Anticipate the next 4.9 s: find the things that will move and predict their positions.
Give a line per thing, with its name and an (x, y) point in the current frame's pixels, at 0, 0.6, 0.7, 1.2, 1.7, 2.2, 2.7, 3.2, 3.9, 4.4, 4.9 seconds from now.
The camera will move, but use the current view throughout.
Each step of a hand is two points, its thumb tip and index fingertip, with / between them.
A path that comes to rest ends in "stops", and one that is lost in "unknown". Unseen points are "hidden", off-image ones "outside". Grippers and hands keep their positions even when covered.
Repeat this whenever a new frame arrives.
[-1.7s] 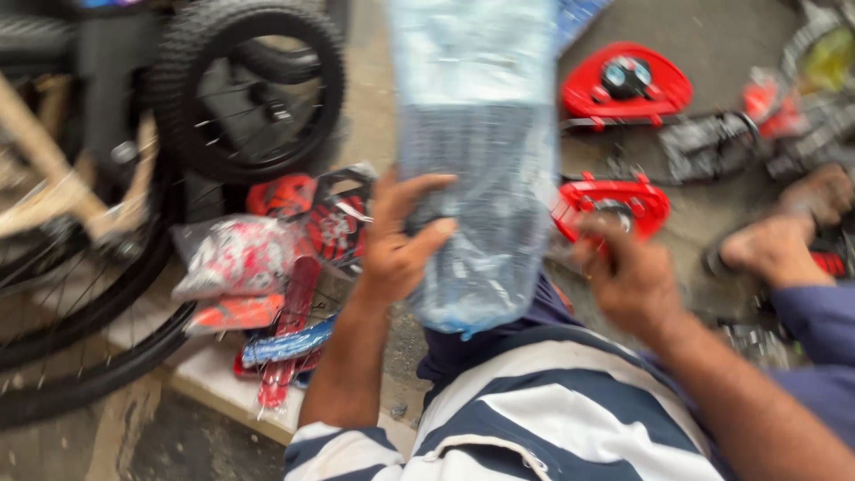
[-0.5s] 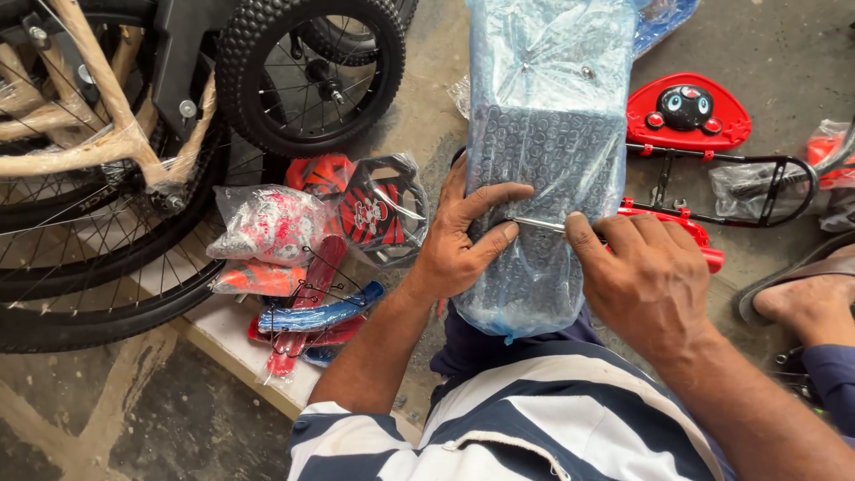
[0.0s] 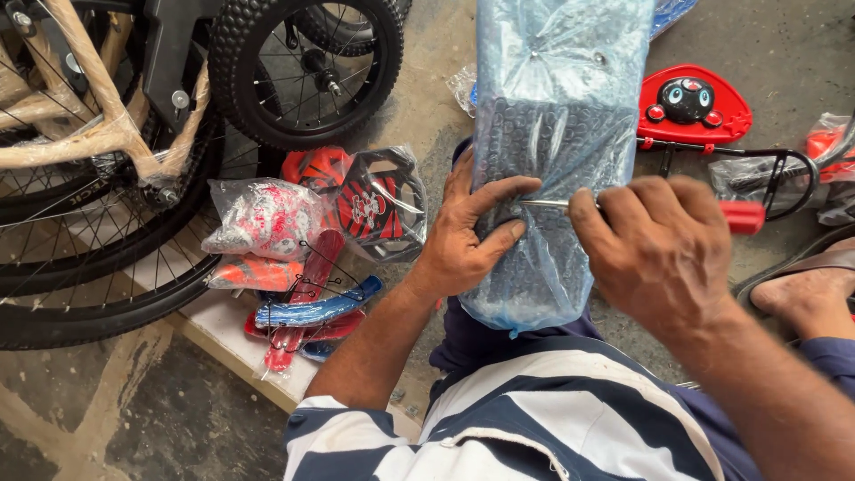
black seat pad in blue plastic wrap: (554, 140) (553, 139) (553, 142) (554, 143) (550, 146) (548, 151) (542, 159) (524, 153) (521, 142) (532, 140) (480, 156)
red-handled screwdriver: (648, 211) (641, 177) (638, 178) (631, 224) (594, 262) (600, 252) (596, 244) (580, 284) (571, 306) stops
left hand: (521, 230)/(533, 184) (520, 228)/(533, 180) (520, 228)/(535, 180) (526, 228)/(541, 180) (516, 213)/(536, 175) (505, 217)/(517, 205) (506, 230)/(510, 204) (500, 223)/(495, 209) (501, 223)/(446, 156) (514, 219)/(473, 148) (467, 202)/(430, 131)
right hand: (594, 205)/(580, 195) (587, 195)/(571, 185) (574, 195)/(569, 187) (574, 237)/(576, 223) (563, 266)/(546, 230) (545, 237)/(546, 220) (571, 229)/(558, 208) (587, 298)/(587, 291) (606, 265)/(620, 236) unknown

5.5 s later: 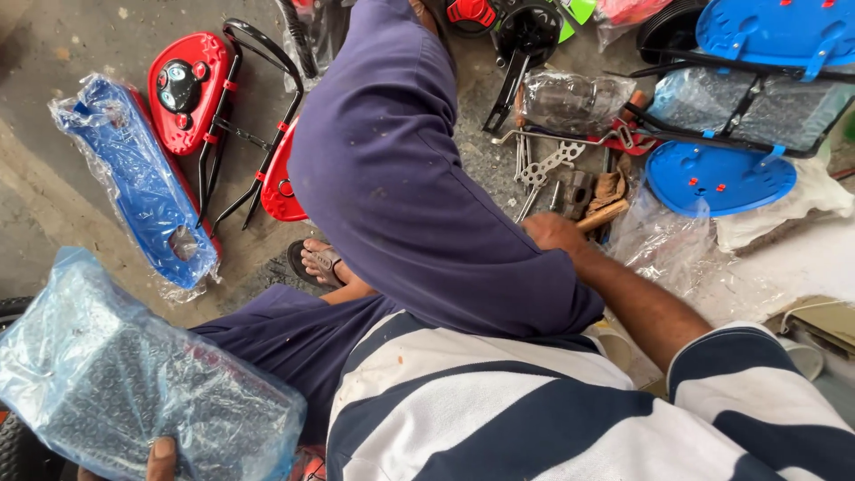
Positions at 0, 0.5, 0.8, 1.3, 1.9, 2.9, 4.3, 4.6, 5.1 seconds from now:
black seat pad in blue plastic wrap: (134, 385) (101, 394) (115, 377) (69, 384) (62, 373) hidden (50, 391) (171, 359) (181, 331)
red-handled pliers: hidden hidden hidden hidden hidden hidden (130, 352) (182, 270) (259, 182)
left hand: (154, 427)/(95, 413) (146, 432)/(69, 452) (165, 408)/(91, 425) (157, 429)/(85, 457) (173, 413)/(76, 426) (245, 321)/(195, 274) (53, 409)/outside (208, 380)/(150, 373) (229, 370)/(193, 359)
right hand: (519, 250)/(523, 235) (435, 235)/(432, 217) (369, 205)/(369, 186) (355, 194)/(353, 173) (349, 177)/(340, 147) unknown

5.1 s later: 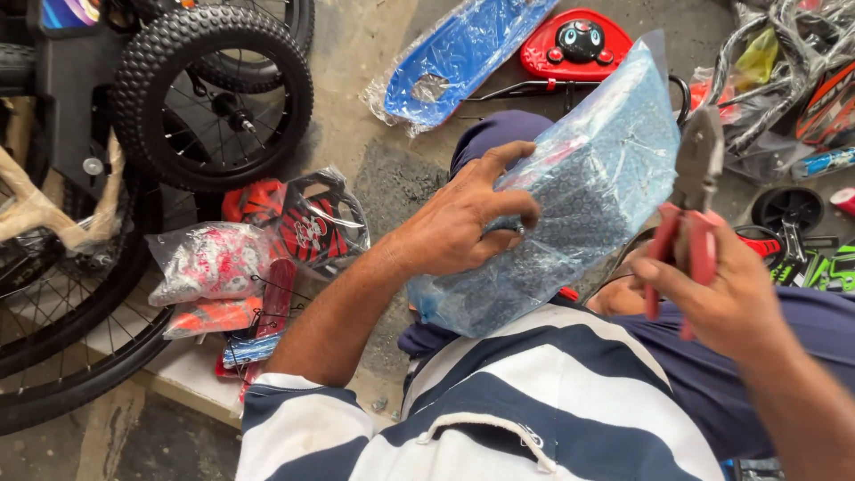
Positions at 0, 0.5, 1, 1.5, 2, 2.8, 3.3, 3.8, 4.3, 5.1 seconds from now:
black seat pad in blue plastic wrap: (561, 200) (568, 199) (574, 199) (589, 208) (568, 204) (520, 124) (544, 115) (548, 105) (548, 89) (526, 114)
red-handled pliers: (692, 214) (629, 255) (627, 249) (640, 268) (664, 244) (526, 179) (499, 183) (495, 176) (496, 118) (562, 138)
left hand: (517, 245)/(535, 218) (526, 259)/(557, 220) (534, 256)/(566, 213) (547, 259)/(575, 229) (531, 256)/(561, 220) (494, 208)/(474, 176) (499, 213)/(494, 202) (492, 195)/(487, 182) (497, 160)/(482, 159) (508, 197)/(507, 169)
right hand: (649, 265)/(662, 238) (674, 309)/(649, 262) (672, 279)/(678, 227) (723, 285)/(745, 266) (698, 275)/(698, 231) (516, 226)/(528, 195) (517, 215)/(524, 198) (519, 189)/(530, 183) (518, 162)/(527, 156) (565, 212)/(555, 173)

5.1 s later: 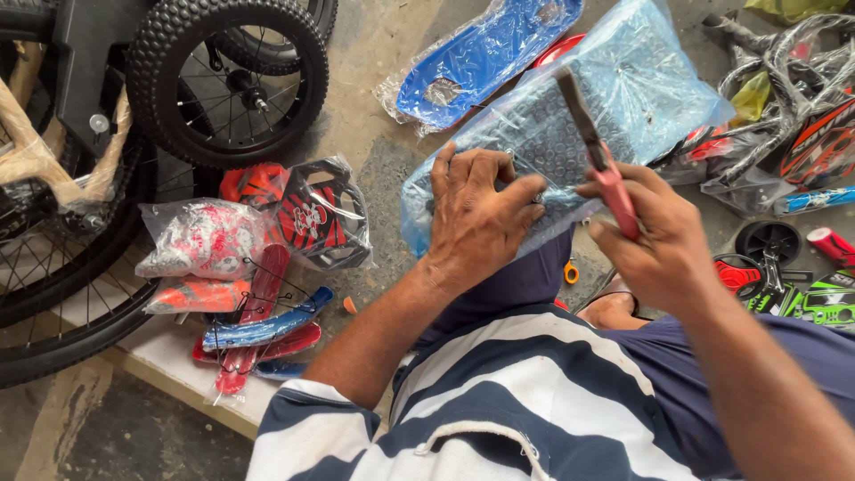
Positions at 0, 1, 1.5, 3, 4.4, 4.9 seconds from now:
black seat pad in blue plastic wrap: (568, 131) (566, 143) (581, 145) (587, 151) (583, 160) (581, 150)
red-handled pliers: (601, 158) (624, 222) (667, 233) hidden hidden hidden
left hand: (540, 210)/(543, 182) (565, 236)/(543, 143) (560, 239)/(543, 150) (537, 277)/(496, 157) (539, 276)/(502, 163) (541, 281)/(495, 159)
right hand: (596, 230)/(590, 191) (671, 249)/(710, 208) (752, 285)/(739, 247) (546, 258)/(537, 234) (541, 264)/(537, 236) (530, 230)/(530, 211)

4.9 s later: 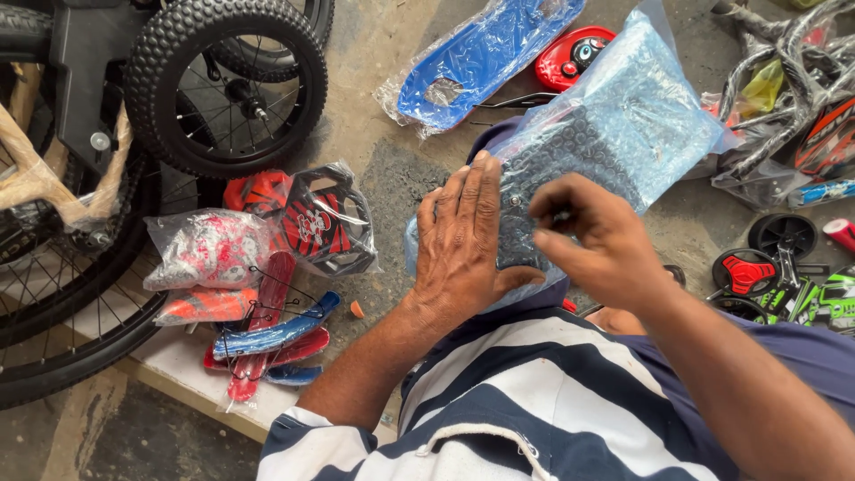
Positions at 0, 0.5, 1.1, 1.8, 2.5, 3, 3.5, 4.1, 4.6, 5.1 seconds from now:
black seat pad in blue plastic wrap: (574, 154) (576, 153) (584, 156) (583, 163) (590, 167) (843, 183) (811, 194) (788, 180) (762, 174) (765, 140)
left hand: (541, 284)/(488, 167) (539, 286)/(481, 165) (538, 287)/(482, 165) (527, 296)/(452, 172) (564, 303)/(486, 184) (852, 165)/outside (826, 114)/outside (790, 126)/(813, 96) (772, 137)/(783, 113) (754, 142)/(768, 120)
right hand: (526, 236)/(525, 217) (511, 221)/(517, 203) (507, 223)/(520, 204) (726, 158)/(742, 160) (720, 99)/(677, 82) outside outside (840, 189)/outside (822, 181)/(854, 165) (738, 170)/(762, 153)

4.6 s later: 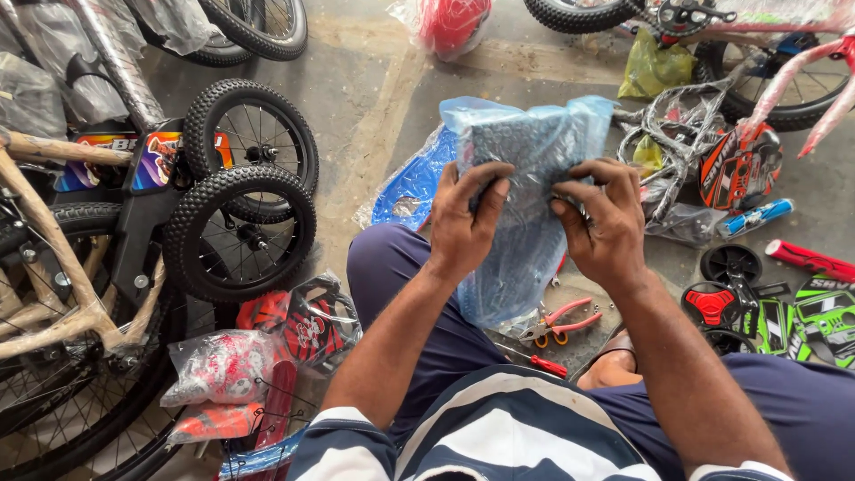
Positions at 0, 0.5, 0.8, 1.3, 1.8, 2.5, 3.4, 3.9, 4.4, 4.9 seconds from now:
black seat pad in blue plastic wrap: (525, 207) (533, 188) (521, 198) (507, 180) (537, 177) (602, 192) (590, 201) (537, 189) (489, 171) (460, 146)
red-handled pliers: (556, 322) (556, 322) (556, 322) (551, 363) (600, 337) (586, 284) (577, 282) (538, 362) (524, 360) (524, 360)
black carrier rack with red bear-face panels: (572, 177) (572, 177) (572, 177) (572, 177) (572, 177) (572, 177) (572, 177) (572, 177) (572, 177) (509, 200)
left hand: (508, 184)/(507, 170) (523, 191)/(524, 177) (506, 195)/(505, 180) (501, 192)/(497, 165) (521, 192)/(520, 163) (566, 225)/(583, 205) (559, 225)/(568, 205) (525, 198)/(521, 173) (473, 187)/(476, 167) (457, 176)/(457, 153)
right hand: (556, 202)/(562, 188) (529, 210)/(532, 196) (600, 219)/(605, 220) (553, 362)/(560, 358) (591, 371)/(580, 341) (578, 312)/(560, 324) (559, 339)/(545, 327) (530, 390)/(532, 377) (586, 256)/(608, 250) (575, 249)/(594, 234)

